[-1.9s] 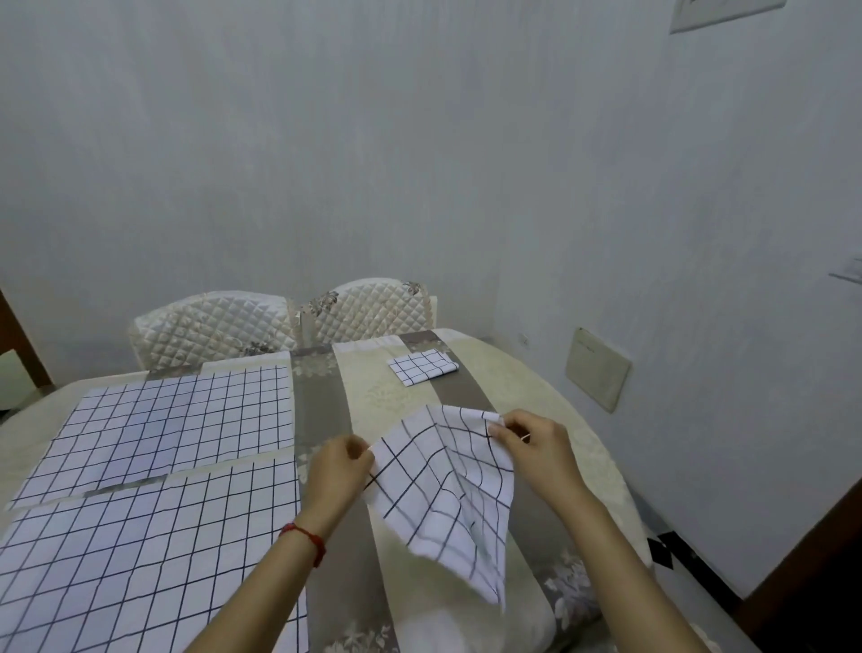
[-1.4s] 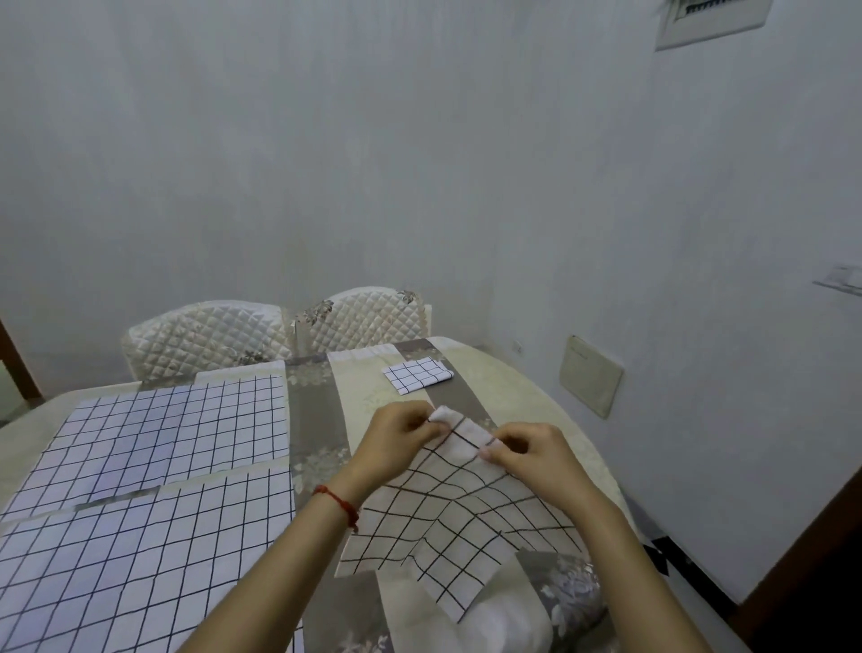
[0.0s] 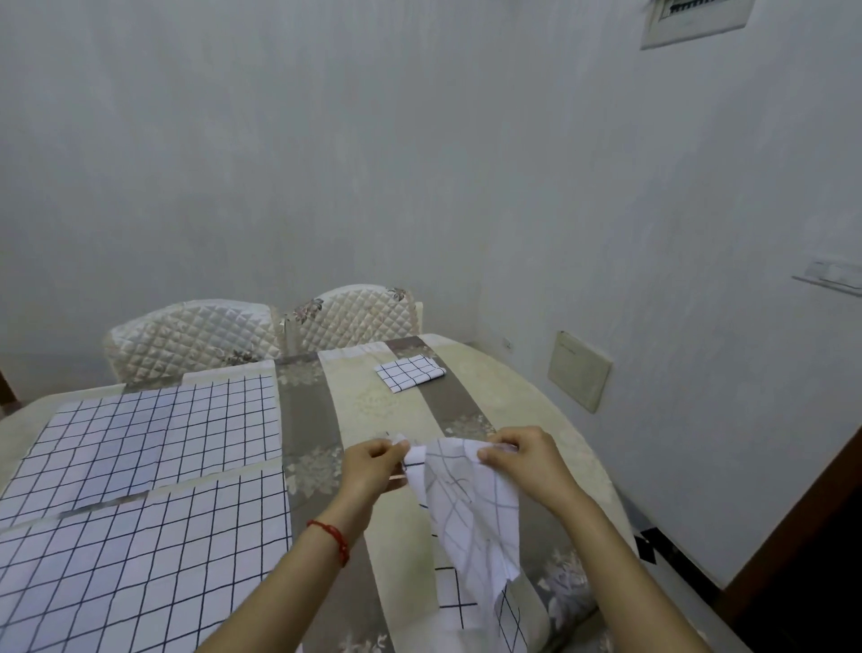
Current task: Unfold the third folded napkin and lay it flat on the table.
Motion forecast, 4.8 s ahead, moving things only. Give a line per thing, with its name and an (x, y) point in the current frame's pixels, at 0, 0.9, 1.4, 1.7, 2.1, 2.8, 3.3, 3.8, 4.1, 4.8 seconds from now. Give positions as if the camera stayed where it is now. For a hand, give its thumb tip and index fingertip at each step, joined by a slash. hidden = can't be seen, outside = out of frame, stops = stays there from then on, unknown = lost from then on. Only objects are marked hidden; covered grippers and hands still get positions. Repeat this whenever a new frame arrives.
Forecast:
white checked napkin: (471, 518) (456, 383) (472, 392) (458, 441) (454, 479) (454, 486) (453, 488) (450, 490) (453, 500) (448, 497)
left hand: (406, 441)/(411, 454) (359, 318)/(362, 328) (361, 400)/(363, 399) (374, 495)/(376, 494) (379, 573)/(384, 571) (345, 621)/(348, 613) (359, 549)/(343, 551) (363, 557)/(350, 571) (358, 584)/(344, 595) (387, 535)/(369, 520)
right hand: (480, 454)/(489, 465) (544, 309)/(545, 316) (570, 378)/(570, 376) (574, 453)/(568, 448) (576, 509)/(566, 507) (580, 518)/(575, 517) (561, 493)/(561, 485) (554, 500)/(561, 509) (557, 508)/(569, 519) (524, 484)/(527, 468)

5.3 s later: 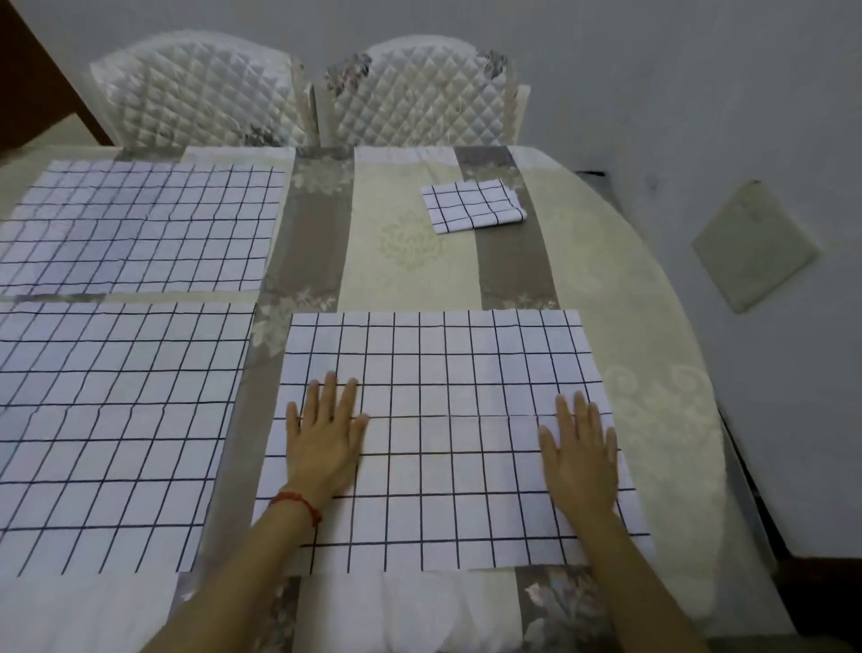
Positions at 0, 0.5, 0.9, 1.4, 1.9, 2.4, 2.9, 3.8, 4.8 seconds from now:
left hand: (362, 415)/(342, 375) (420, 359)/(405, 325) (466, 403)/(459, 361) (444, 438)/(427, 390) (444, 442)/(425, 393) (653, 606)/(650, 553) outside (857, 478)/(846, 484) (676, 250)/(684, 260)
right hand: (544, 427)/(563, 395) (490, 366)/(502, 335) (520, 363)/(536, 335) (453, 402)/(458, 364) (589, 458)/(615, 419) outside outside outside (800, 231)/(785, 235)

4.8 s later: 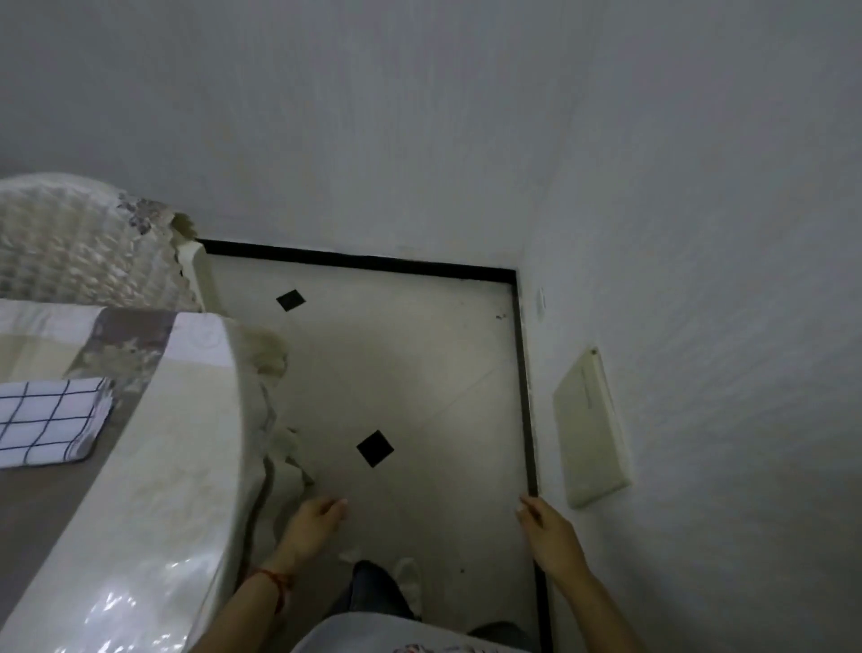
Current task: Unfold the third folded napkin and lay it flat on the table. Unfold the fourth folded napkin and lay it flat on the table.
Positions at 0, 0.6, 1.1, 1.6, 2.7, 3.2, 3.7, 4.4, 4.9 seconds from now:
white checked napkin: (49, 421) (49, 421) (49, 421) (49, 421) (55, 403) (52, 373) (49, 357) (62, 362) (31, 390)
left hand: (343, 504)/(341, 527) (322, 379)/(333, 385) (299, 352)/(305, 341) (84, 423)/(69, 428) (68, 430)/(74, 420) outside outside outside outside
right hand: (518, 505)/(520, 493) (453, 330)/(452, 330) (302, 274)/(297, 279) (131, 336)/(126, 342) (31, 358)/(53, 352) (3, 350)/(12, 357) (33, 294)/(17, 296) (5, 339)/outside outside/(1, 305)

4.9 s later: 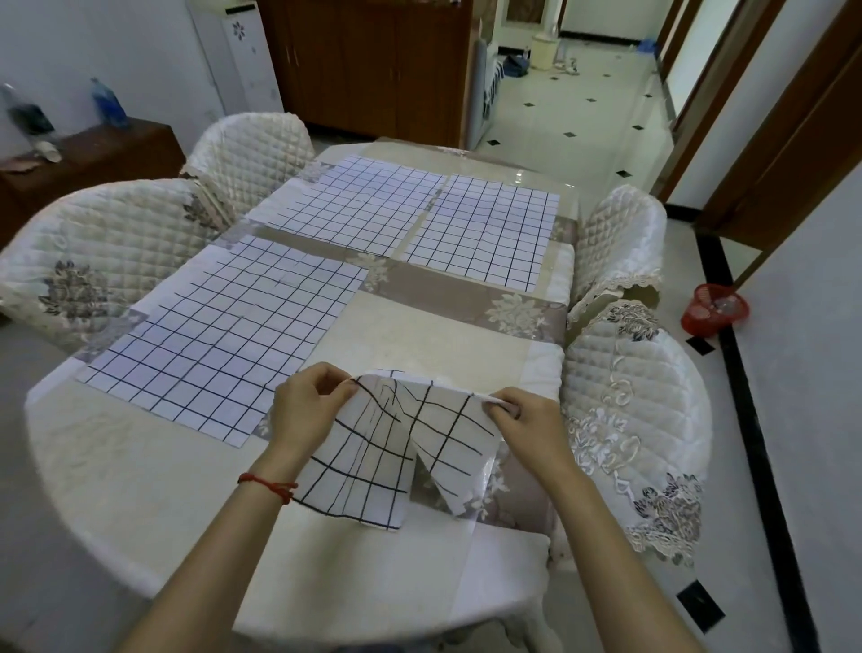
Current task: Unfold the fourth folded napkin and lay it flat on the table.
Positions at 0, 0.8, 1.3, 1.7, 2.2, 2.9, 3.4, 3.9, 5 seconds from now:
white checked napkin: (401, 442) (400, 415) (429, 467) (435, 469) (426, 395) (390, 281) (407, 309) (400, 340) (484, 334)
left hand: (358, 383)/(354, 380) (371, 343)/(371, 358) (473, 369)/(472, 363) (443, 364)/(456, 375) (354, 314)/(358, 318) (248, 216)/(247, 211) (260, 297)/(258, 292) (215, 364)/(208, 355) (456, 465)/(475, 452)
right hand: (486, 403)/(481, 407) (484, 411)/(508, 431) (462, 367)/(472, 377) (446, 390)/(451, 388) (495, 313)/(502, 322) (547, 211)/(548, 212) (540, 232)/(542, 234) (491, 216)/(489, 222) (536, 248)/(535, 240)

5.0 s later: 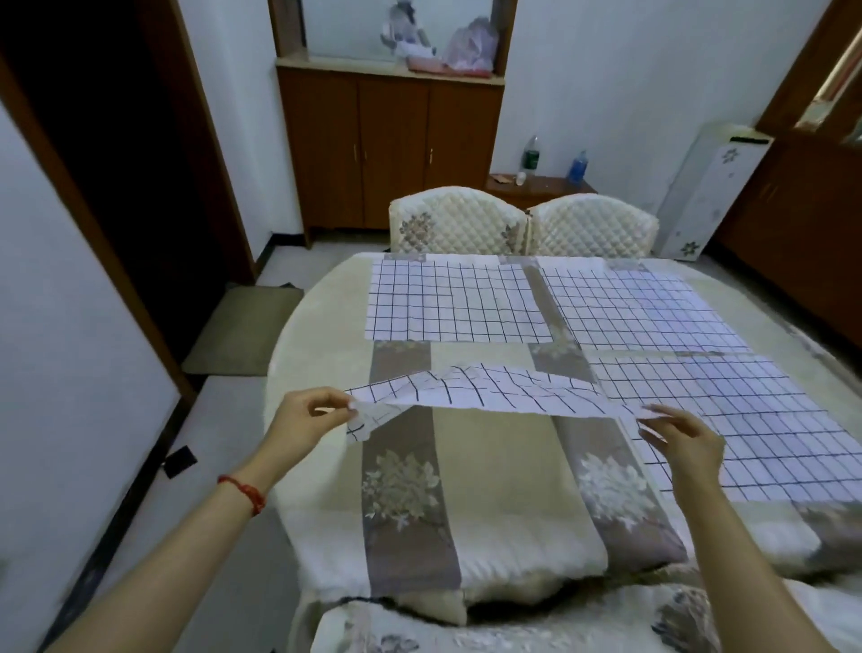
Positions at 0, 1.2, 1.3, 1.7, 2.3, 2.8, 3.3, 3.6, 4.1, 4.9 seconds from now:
white checked napkin: (478, 393) (466, 423) stops
left hand: (351, 412)/(355, 408) (436, 422)/(419, 404) (436, 427)/(420, 407) (435, 430)/(417, 407) (436, 429)/(416, 411) (437, 429)/(410, 406) (472, 425)/(464, 398) (420, 422)/(395, 399) (396, 452)/(363, 430) outside
right hand: (648, 420)/(647, 408) (518, 418)/(525, 396) (518, 420)/(526, 395) (519, 403)/(525, 380) (521, 400)/(523, 379) (503, 412)/(512, 388) (527, 416)/(537, 395) (527, 416)/(537, 395) (528, 416)/(536, 396) (248, 509)/(244, 497)

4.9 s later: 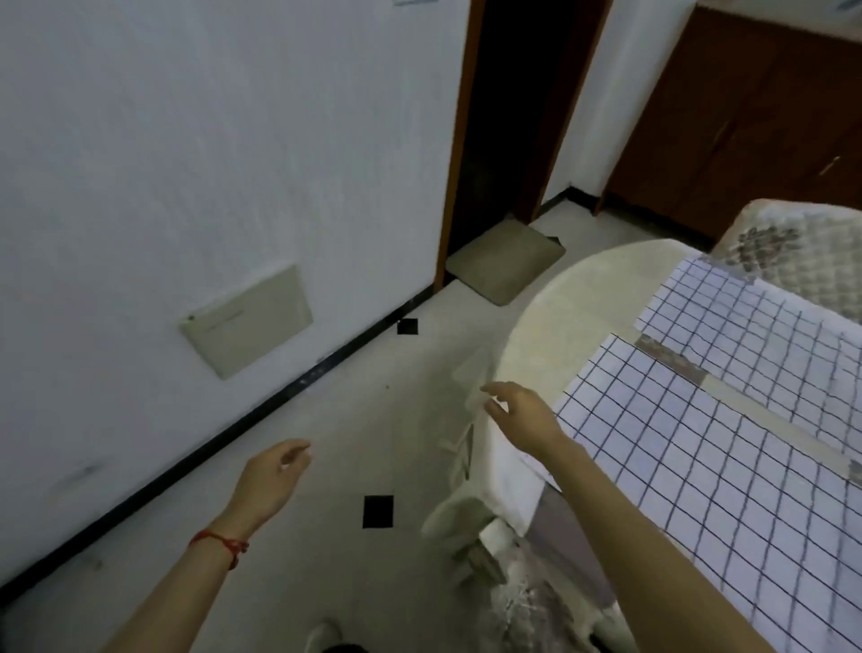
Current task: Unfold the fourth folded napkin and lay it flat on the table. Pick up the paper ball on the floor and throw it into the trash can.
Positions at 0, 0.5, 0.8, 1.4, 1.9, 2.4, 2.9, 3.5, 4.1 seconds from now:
small white paper ball: hidden (448, 445) (448, 445) (448, 445) (448, 445) (447, 442) (428, 420) (488, 287) (559, 217)
left hand: (309, 455)/(312, 446) (200, 463)/(209, 467) (267, 377)/(273, 384) (337, 283)/(337, 294) (409, 315)/(409, 320) (402, 383)/(402, 387) (403, 370)/(402, 374) (434, 244)/(436, 250) (491, 176)/(492, 181)
right hand: (483, 396)/(480, 385) (375, 423)/(380, 424) (397, 412)/(395, 425) (433, 343)/(425, 351) (445, 393)/(445, 399) (442, 433)/(453, 438) (428, 414)/(427, 418) (487, 280)/(483, 284) (557, 210)/(552, 222)

